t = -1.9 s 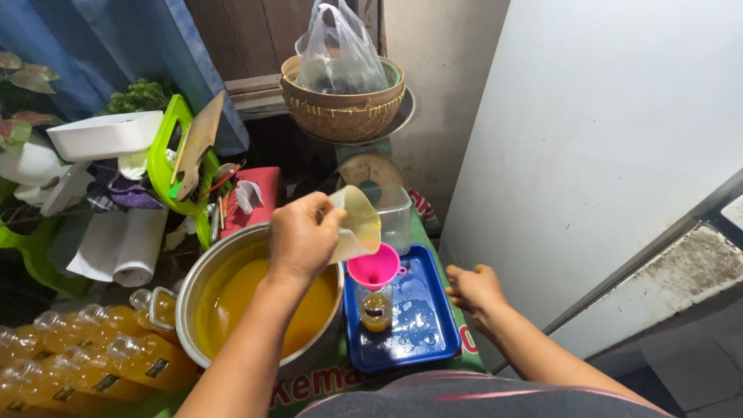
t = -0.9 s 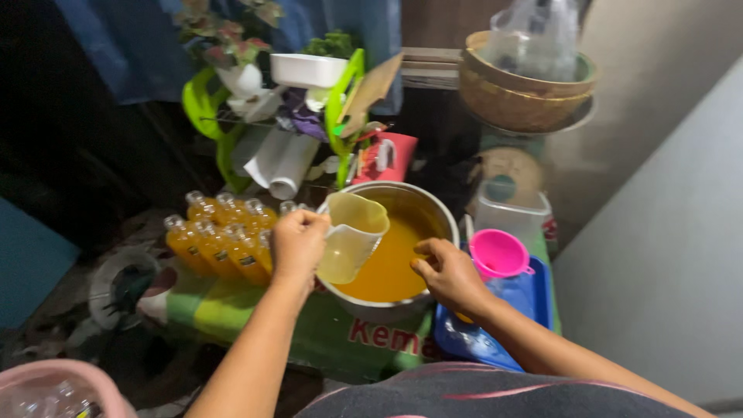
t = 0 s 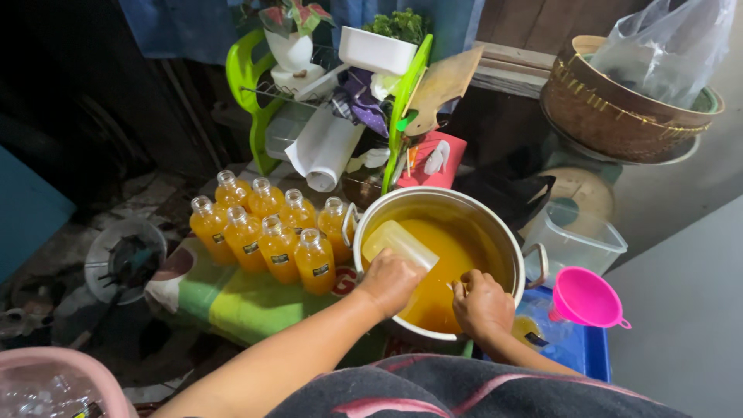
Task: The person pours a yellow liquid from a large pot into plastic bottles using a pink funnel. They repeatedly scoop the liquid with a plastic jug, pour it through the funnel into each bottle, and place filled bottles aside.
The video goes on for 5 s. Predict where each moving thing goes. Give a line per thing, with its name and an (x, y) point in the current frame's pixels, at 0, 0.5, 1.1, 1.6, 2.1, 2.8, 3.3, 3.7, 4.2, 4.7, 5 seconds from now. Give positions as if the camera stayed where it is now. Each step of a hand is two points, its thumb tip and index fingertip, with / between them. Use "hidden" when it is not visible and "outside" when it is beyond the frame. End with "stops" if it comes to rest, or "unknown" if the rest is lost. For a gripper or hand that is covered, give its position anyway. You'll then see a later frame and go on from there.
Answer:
translucent plastic measuring jug: (399, 248) (397, 261) (414, 281) (416, 248) (408, 231) (433, 226) (473, 236) (505, 248) (520, 266) (534, 262) (545, 259)
pink funnel: (585, 298) (585, 298) (585, 298) (585, 298) (585, 298) (585, 298) (573, 296) stops
left hand: (411, 281)/(416, 281) (404, 292)/(413, 288) (412, 270)/(406, 271) (399, 235)/(397, 240) (382, 217)/(382, 225) (401, 212)/(400, 220) (444, 217)/(444, 226) (479, 224)/(478, 232) (506, 233)/(501, 241) (538, 224)/(524, 227) (559, 221)/(542, 221)
right hand: (455, 283)/(464, 281) (456, 282)/(465, 282) (461, 282)/(468, 281) (462, 281)/(469, 279) (459, 283)/(466, 282) (567, 252)/(567, 242) (605, 308)/(606, 300) (605, 306)/(596, 301) (614, 304)/(601, 298) (612, 310)/(600, 302) (612, 309)/(599, 303)

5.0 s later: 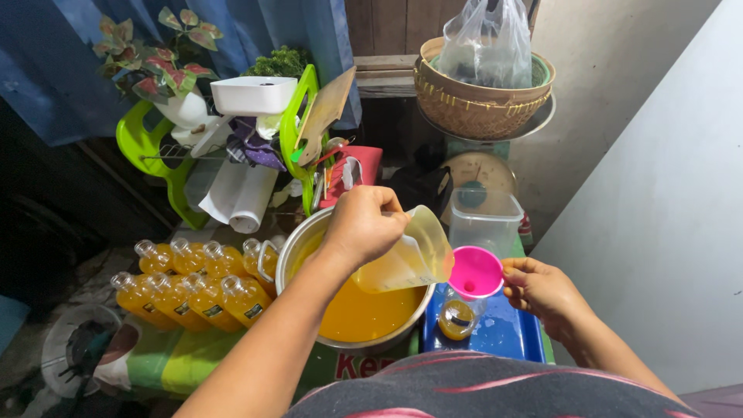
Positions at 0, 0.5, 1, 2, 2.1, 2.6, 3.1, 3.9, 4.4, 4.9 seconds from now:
translucent plastic measuring jug: (406, 252) (418, 251) (425, 250) (432, 251) stops
left hand: (407, 215)/(398, 218) (424, 215)/(412, 218) (431, 216)/(421, 218) (436, 218)/(432, 220) stops

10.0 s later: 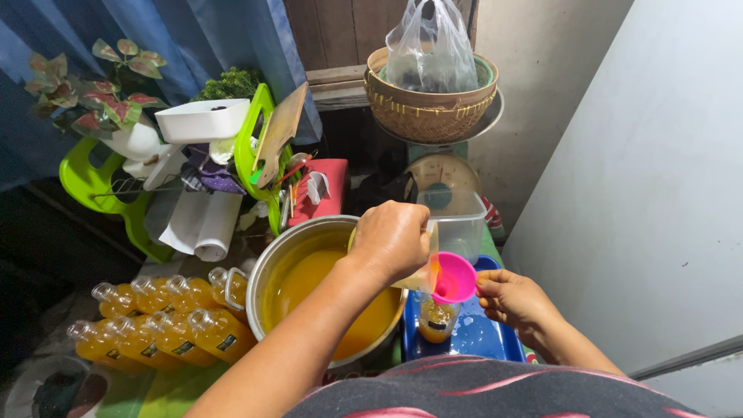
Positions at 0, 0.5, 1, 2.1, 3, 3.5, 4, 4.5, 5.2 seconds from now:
translucent plastic measuring jug: (411, 262) (411, 263) (410, 262) (376, 237) (418, 251) (334, 275) (311, 299) (302, 281) (297, 299)
left hand: (425, 227)/(420, 232) (424, 230)/(420, 235) (427, 235)/(426, 239) (432, 247)/(435, 245) (417, 232)/(411, 233) (317, 255)/(308, 264) (294, 279)/(292, 286) (303, 286)/(300, 288) (309, 313)/(307, 314)

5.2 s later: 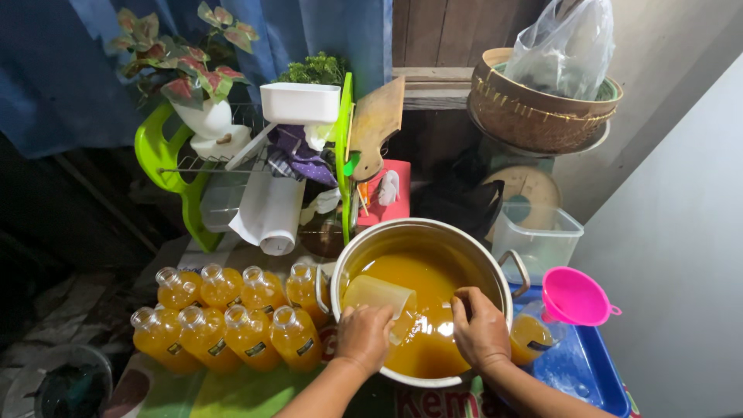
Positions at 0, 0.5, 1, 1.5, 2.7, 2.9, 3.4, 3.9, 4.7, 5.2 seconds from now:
translucent plastic measuring jug: (380, 304) (378, 302) (395, 316) (415, 297) (515, 275) (519, 277) (540, 278) (552, 278) (559, 277) (560, 277)
large metal pot: (421, 302) (418, 302) (422, 301) (424, 300) (444, 308) stops
pink funnel: (575, 297) (575, 297) (575, 297) (575, 297) (552, 298) stops
left hand: (392, 322)/(390, 323) (391, 327)/(393, 328) (400, 326)/(395, 323) (394, 286)/(391, 296) (506, 241)/(492, 245) (513, 239)/(500, 241) (550, 237)/(531, 239) (570, 241)/(550, 240) (581, 240)/(559, 239) (582, 240)/(561, 239)
right hand: (455, 299)/(459, 295) (454, 297)/(458, 292) (458, 298)/(462, 295) (461, 295)/(461, 287) (599, 311)/(590, 311) (603, 309)/(596, 309) stops

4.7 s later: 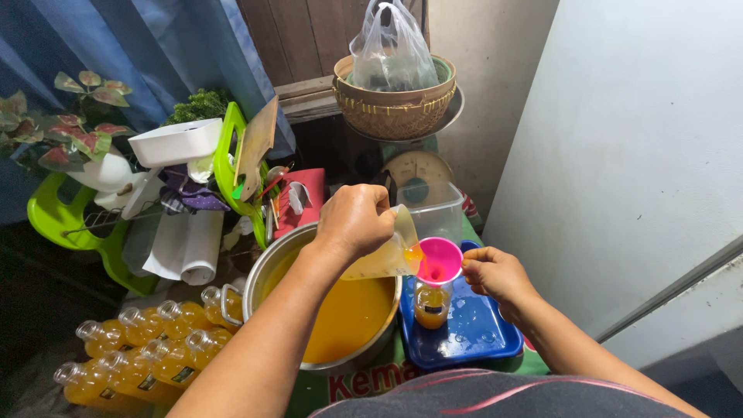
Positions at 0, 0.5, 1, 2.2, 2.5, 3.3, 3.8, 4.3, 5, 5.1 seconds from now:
left hand: (395, 212)/(383, 216) (395, 213)/(384, 215) (394, 214)/(383, 216) (395, 215)/(387, 217) (396, 215)/(388, 217) (396, 216)/(392, 218) (398, 217)/(394, 219) (397, 219)/(397, 221) stops

